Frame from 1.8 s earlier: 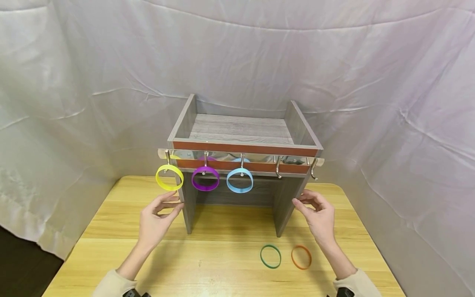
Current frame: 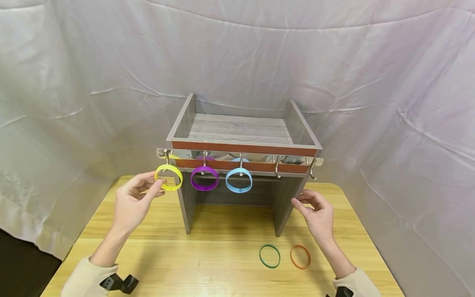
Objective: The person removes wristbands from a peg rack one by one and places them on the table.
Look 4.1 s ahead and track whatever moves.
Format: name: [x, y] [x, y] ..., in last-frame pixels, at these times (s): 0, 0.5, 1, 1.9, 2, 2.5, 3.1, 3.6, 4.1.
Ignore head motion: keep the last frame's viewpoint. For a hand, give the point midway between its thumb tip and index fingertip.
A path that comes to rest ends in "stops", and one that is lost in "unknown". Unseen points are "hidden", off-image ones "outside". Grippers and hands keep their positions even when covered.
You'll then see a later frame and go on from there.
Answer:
yellow silicone wristband: [168, 177] [167, 179] [167, 179] [164, 178] [164, 178] [161, 181] [165, 195] [176, 207] [195, 220]
left hand: [163, 179] [161, 182] [161, 183] [156, 180] [156, 180] [153, 183] [155, 197] [167, 209] [187, 220]

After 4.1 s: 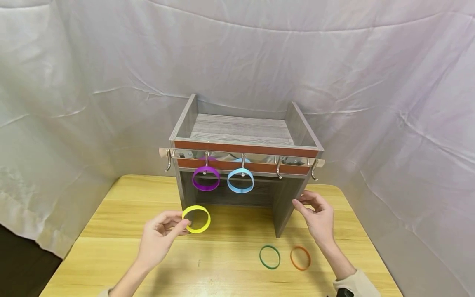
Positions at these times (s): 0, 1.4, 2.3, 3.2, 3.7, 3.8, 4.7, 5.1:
yellow silicone wristband: [196, 219] [235, 251] [247, 256] stops
left hand: [188, 220] [230, 247] [243, 251] [245, 255] [242, 256] [241, 256] [217, 228] [205, 213]

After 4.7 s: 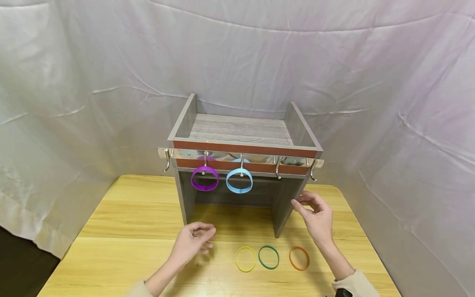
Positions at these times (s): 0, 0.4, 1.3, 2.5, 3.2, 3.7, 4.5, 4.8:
purple silicone wristband: [205, 179] [205, 179] [205, 179] [202, 182] [205, 196] [217, 215] [224, 233] [222, 239]
left hand: [216, 229] [204, 213] [194, 185] [190, 183] [194, 196] [207, 215] [217, 230] [215, 237]

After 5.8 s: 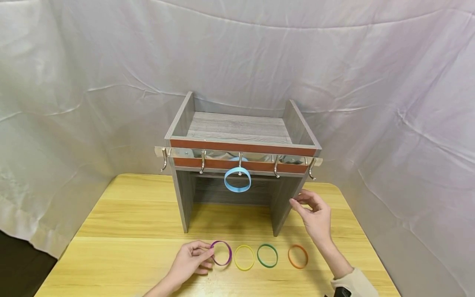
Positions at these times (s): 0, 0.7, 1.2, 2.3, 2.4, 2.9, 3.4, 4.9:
left hand: [215, 249] [215, 252] [215, 254] [206, 252] [205, 250] [204, 234] [206, 216] [227, 182]

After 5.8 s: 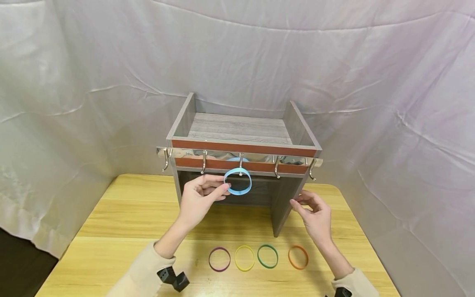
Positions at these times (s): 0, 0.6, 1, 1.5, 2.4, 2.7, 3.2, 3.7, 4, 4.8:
light blue silicone wristband: [237, 181] [238, 182] [238, 183] [238, 185] [237, 191] [231, 195] [221, 200] [212, 208] [204, 217] [191, 242]
left hand: [228, 184] [227, 183] [228, 183] [229, 182] [226, 186] [220, 191] [212, 196] [203, 204] [197, 212] [185, 235]

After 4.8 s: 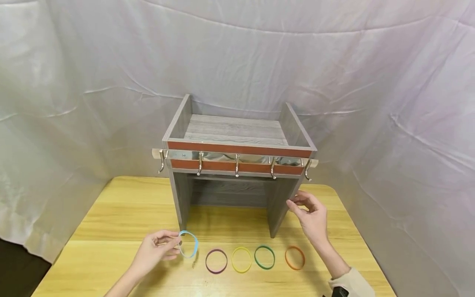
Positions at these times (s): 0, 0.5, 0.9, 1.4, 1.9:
light blue silicone wristband: [188, 244] [185, 254] [186, 258] stops
left hand: [181, 237] [179, 247] [180, 251] [183, 253] [181, 255]

